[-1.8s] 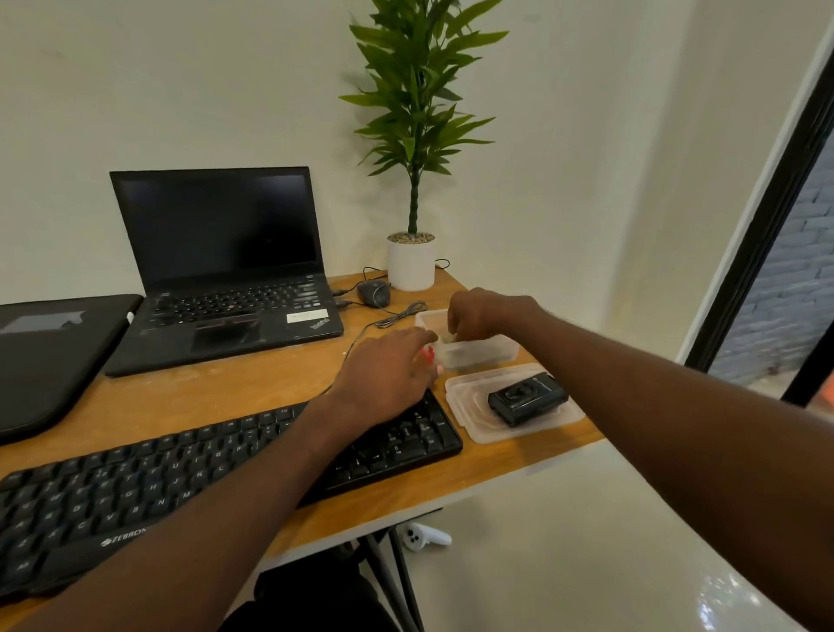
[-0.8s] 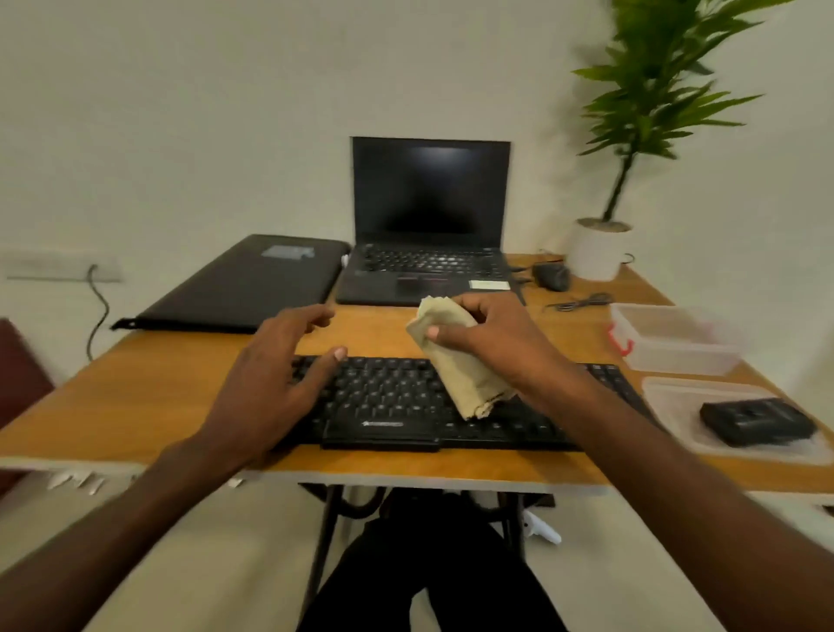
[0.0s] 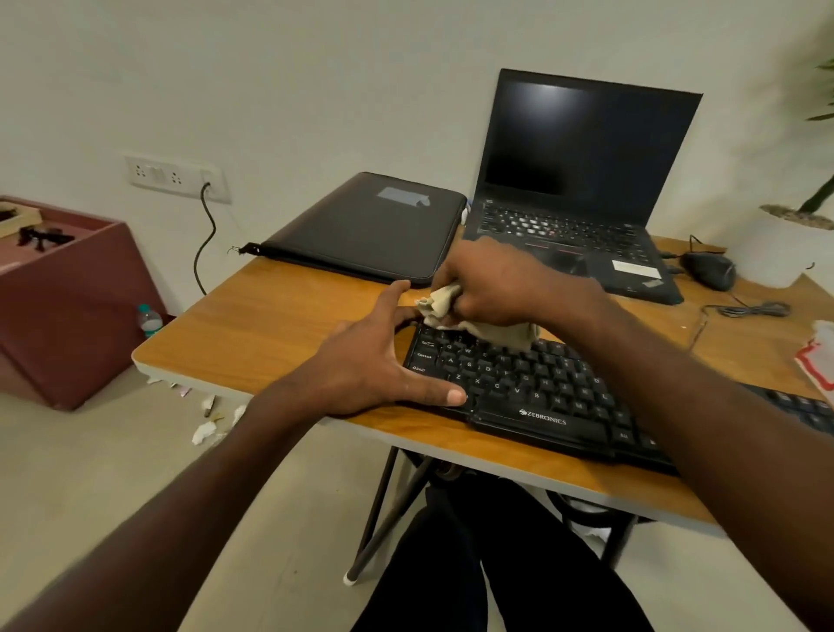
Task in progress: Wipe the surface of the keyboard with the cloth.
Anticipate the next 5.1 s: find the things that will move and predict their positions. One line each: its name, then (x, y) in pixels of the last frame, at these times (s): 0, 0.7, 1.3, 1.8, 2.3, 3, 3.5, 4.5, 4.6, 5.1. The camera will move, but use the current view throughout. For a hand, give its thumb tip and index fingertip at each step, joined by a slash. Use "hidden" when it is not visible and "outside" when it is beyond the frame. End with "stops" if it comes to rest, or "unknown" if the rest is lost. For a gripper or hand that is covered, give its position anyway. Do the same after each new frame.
beige cleaning cloth: (474, 322) (461, 334) (457, 319) (464, 327) (460, 313) (461, 329) (473, 331) (477, 337) (481, 327) (442, 313)
left hand: (461, 398)/(416, 278) (462, 409)/(423, 275) (454, 419)/(420, 273) (457, 415)/(416, 272) (458, 414)/(416, 273) (465, 419)/(424, 279) (469, 418)/(425, 280) (460, 412)/(422, 284) stops
right hand: (436, 314)/(426, 298) (450, 318)/(424, 308) (448, 306)/(444, 301) (437, 307)/(433, 299) (446, 296)/(440, 287) (447, 314)/(428, 304) (452, 312)/(441, 303) (467, 322)/(454, 308) (461, 305)/(454, 294) (441, 303)/(426, 296)

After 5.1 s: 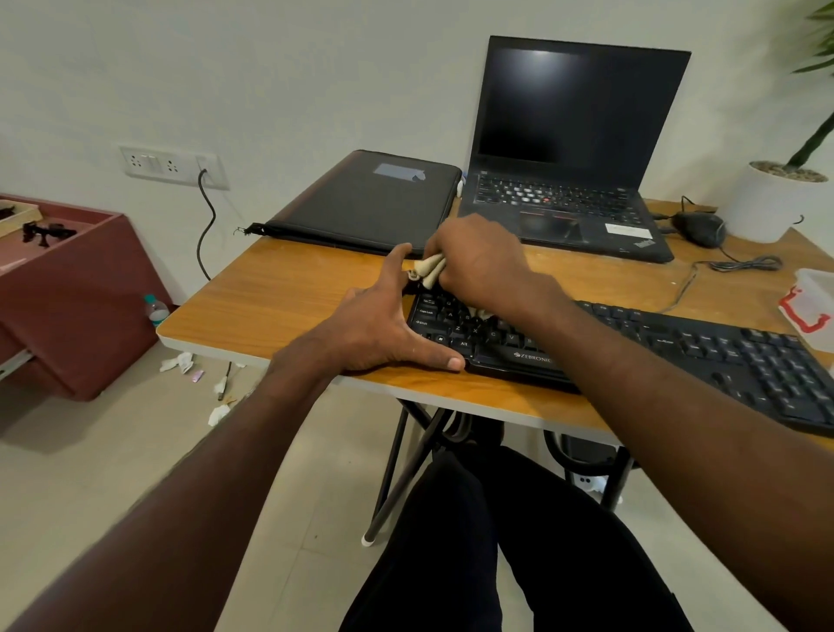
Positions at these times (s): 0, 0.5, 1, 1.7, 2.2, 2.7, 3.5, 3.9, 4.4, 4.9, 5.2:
beige cleaning cloth: (443, 279) (451, 279) (437, 289) (465, 287) (488, 284) (465, 283) (502, 285) (490, 284) (499, 294) (490, 282) (511, 295)
left hand: (463, 364)/(410, 243) (461, 363)/(413, 243) (462, 360)/(420, 245) (473, 357)/(428, 247) (478, 360)/(429, 247) (480, 359)/(428, 251) (483, 359)/(439, 242) (491, 366)/(442, 248) stops
right hand: (442, 270)/(426, 264) (448, 274)/(442, 258) (439, 278)/(430, 266) (463, 275)/(451, 264) (478, 275)/(473, 260) (474, 281)/(454, 267) (479, 274)/(480, 261) (483, 275)/(485, 263) (484, 278)/(497, 263) (468, 274)/(456, 262) (500, 283)/(485, 269)

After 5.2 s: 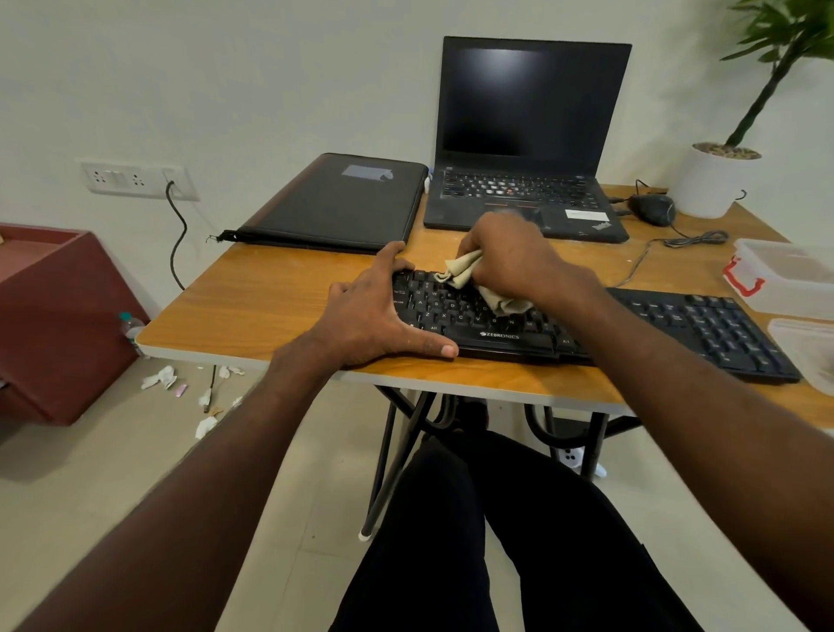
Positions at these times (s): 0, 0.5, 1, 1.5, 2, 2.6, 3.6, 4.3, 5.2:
beige cleaning cloth: (478, 281) (481, 280) (469, 274) (492, 281) (495, 282) (511, 284) (517, 280) (512, 282) (516, 274)
left hand: (459, 349)/(407, 245) (487, 339)/(429, 241) (487, 334)/(427, 244) (486, 331)/(427, 249) (486, 331)/(426, 248) (488, 329)/(427, 248) (489, 328)/(427, 248) (487, 327)/(426, 249) (491, 279)/(470, 251)
right hand: (467, 271)/(452, 259) (467, 264)/(469, 253) (477, 272)/(468, 261) (479, 265)/(477, 249) (489, 268)/(487, 255) (497, 274)/(481, 266) (522, 274)/(512, 262) (509, 272)/(498, 260) (532, 279)/(516, 270)

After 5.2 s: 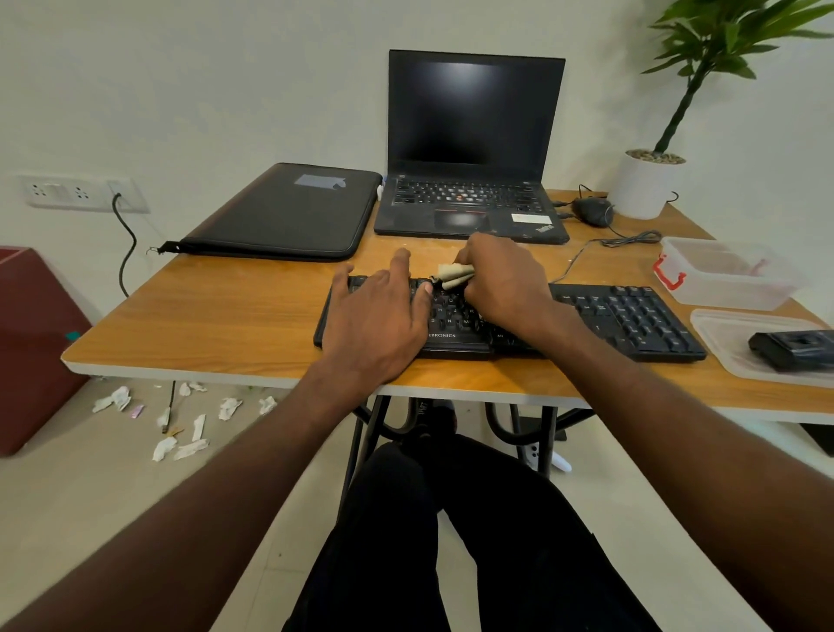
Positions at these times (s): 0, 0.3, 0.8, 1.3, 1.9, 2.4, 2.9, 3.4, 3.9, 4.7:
beige cleaning cloth: (457, 276) (460, 276) (481, 279) (462, 279) (491, 281) (495, 288) (507, 285) (512, 284) (516, 276) (465, 282)
left hand: (428, 282)/(410, 254) (421, 283)/(409, 262) (419, 284)/(408, 264) (417, 282)/(407, 267) (416, 283)/(407, 269) (415, 284)/(406, 267) (413, 283)/(405, 268) (412, 281)/(403, 269) (415, 281)/(406, 270) (368, 316)/(321, 249)
right hand: (472, 280)/(457, 272) (454, 275)/(436, 264) (478, 269)/(477, 255) (480, 280)/(464, 277) (502, 275)/(484, 262) (505, 285)/(486, 272) (517, 287)/(500, 268) (526, 290)/(507, 268) (533, 286)/(530, 277) (463, 279)/(465, 269)

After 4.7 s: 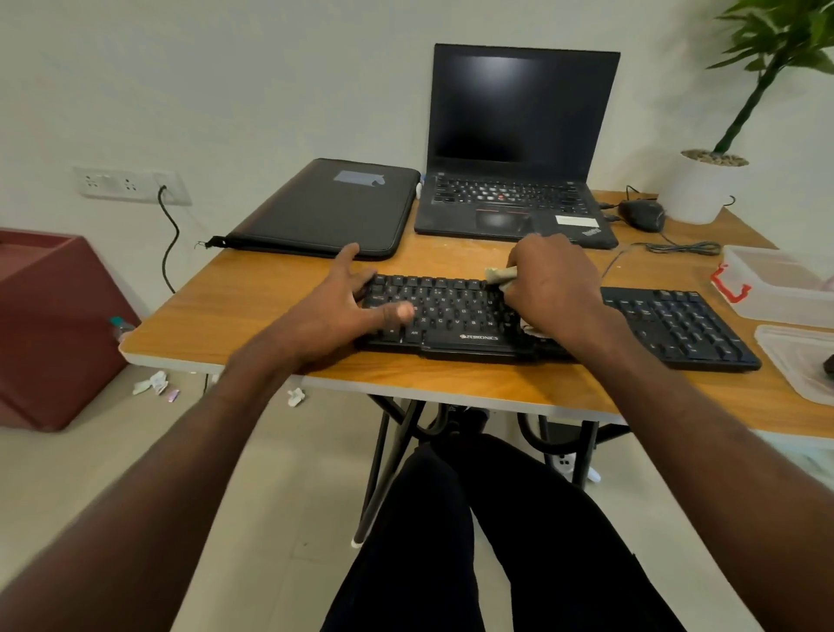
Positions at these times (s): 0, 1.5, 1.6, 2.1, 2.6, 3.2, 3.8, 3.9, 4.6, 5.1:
beige cleaning cloth: (512, 287) (392, 276) (389, 282) (464, 290) (456, 296) (585, 300) (400, 294) (457, 301) (582, 289) (604, 286)
left hand: (416, 319)/(366, 249) (413, 357)/(383, 254) (410, 355)/(379, 256) (415, 358)/(384, 252) (431, 362)/(398, 256) (434, 362)/(398, 258) (435, 362)/(397, 258) (434, 362)/(397, 258) (557, 299)/(518, 271) (541, 298)/(515, 279)
right hand: (511, 283)/(513, 273) (381, 271)/(383, 258) (376, 274)/(376, 264) (473, 276)/(458, 259) (471, 290)/(449, 277) (591, 297)/(583, 287) (427, 298)/(408, 283) (468, 297)/(451, 281) (597, 286)/(577, 271) (609, 282)/(591, 271)

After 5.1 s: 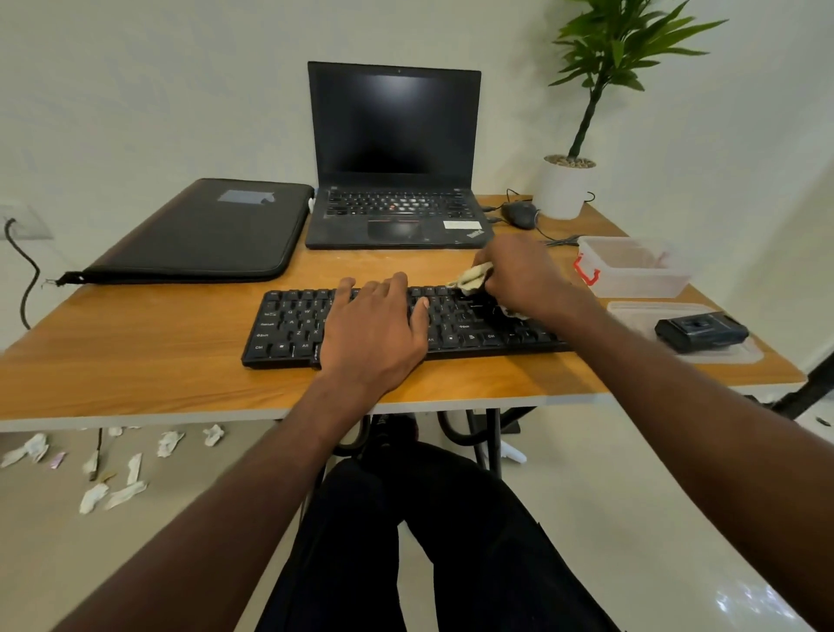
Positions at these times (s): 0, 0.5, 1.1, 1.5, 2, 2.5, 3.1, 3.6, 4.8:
beige cleaning cloth: (481, 283) (466, 282) (510, 282) (506, 284) (526, 293) (539, 291) (547, 284) (538, 280) (553, 280)
left hand: (420, 300)/(400, 285) (417, 298)/(399, 288) (415, 297)/(397, 289) (417, 297)/(397, 284) (413, 296)/(395, 286) (416, 298)/(398, 285) (421, 303)/(405, 285) (440, 304)/(406, 297) (430, 300)/(400, 282)
right hand: (484, 279)/(469, 271) (484, 284)/(465, 271) (513, 271)/(507, 260) (515, 276)/(501, 261) (540, 285)/(528, 280) (557, 288)/(544, 280) (563, 282)/(555, 279) (555, 280)/(547, 278) (571, 294)/(573, 281)

